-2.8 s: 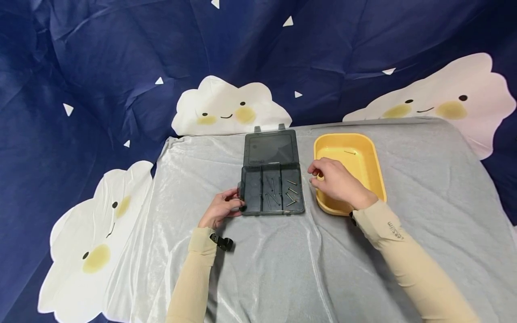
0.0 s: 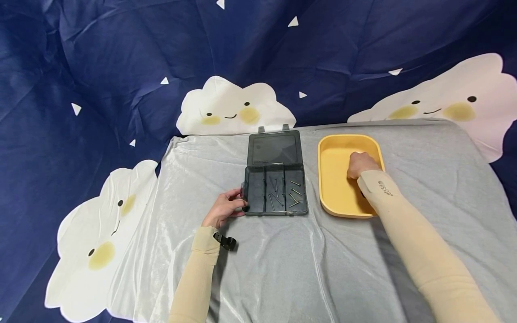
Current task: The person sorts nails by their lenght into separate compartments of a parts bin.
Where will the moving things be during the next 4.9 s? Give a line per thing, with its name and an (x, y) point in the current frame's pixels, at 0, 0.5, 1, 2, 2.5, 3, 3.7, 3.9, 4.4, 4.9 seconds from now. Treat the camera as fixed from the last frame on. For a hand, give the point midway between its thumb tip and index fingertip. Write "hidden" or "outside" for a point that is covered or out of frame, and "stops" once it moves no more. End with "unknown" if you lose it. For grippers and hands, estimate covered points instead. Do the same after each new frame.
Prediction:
long metal nail: hidden hidden hidden (341, 166) (330, 158) (315, 160) (301, 167) (299, 169) (291, 179) (291, 179)
right hand: (359, 171) (356, 173) (351, 171) (346, 160) (337, 155) (323, 157) (309, 166) (307, 168) (302, 156) (304, 144)

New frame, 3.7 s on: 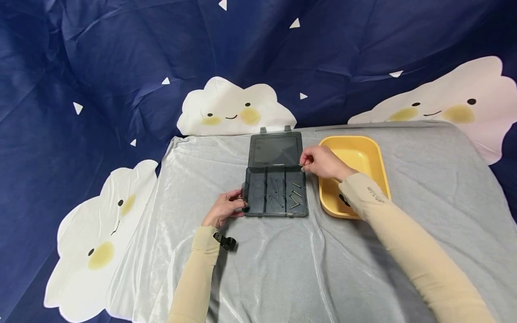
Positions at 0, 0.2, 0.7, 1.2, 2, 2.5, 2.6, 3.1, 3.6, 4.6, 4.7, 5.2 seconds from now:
long metal nail: (302, 168) (300, 170) (292, 180) stops
left hand: (252, 197) (251, 196) (252, 197) (251, 197) (243, 164) (249, 158) (251, 158) (252, 157) (254, 157) (249, 147) stops
right hand: (310, 167) (307, 168) (302, 157) (305, 145) (306, 148) (303, 149) (302, 150) (304, 149) (305, 146) (309, 141) (309, 140) (313, 138)

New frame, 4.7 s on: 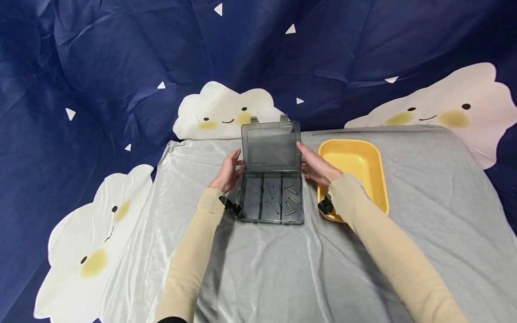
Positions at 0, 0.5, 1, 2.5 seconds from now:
translucent gray hinged parts bin lid: (271, 146) (271, 148) (269, 158) (271, 196)
left hand: (246, 150) (243, 151) (241, 158) (256, 210)
right hand: (305, 145) (309, 143) (307, 153) (290, 215)

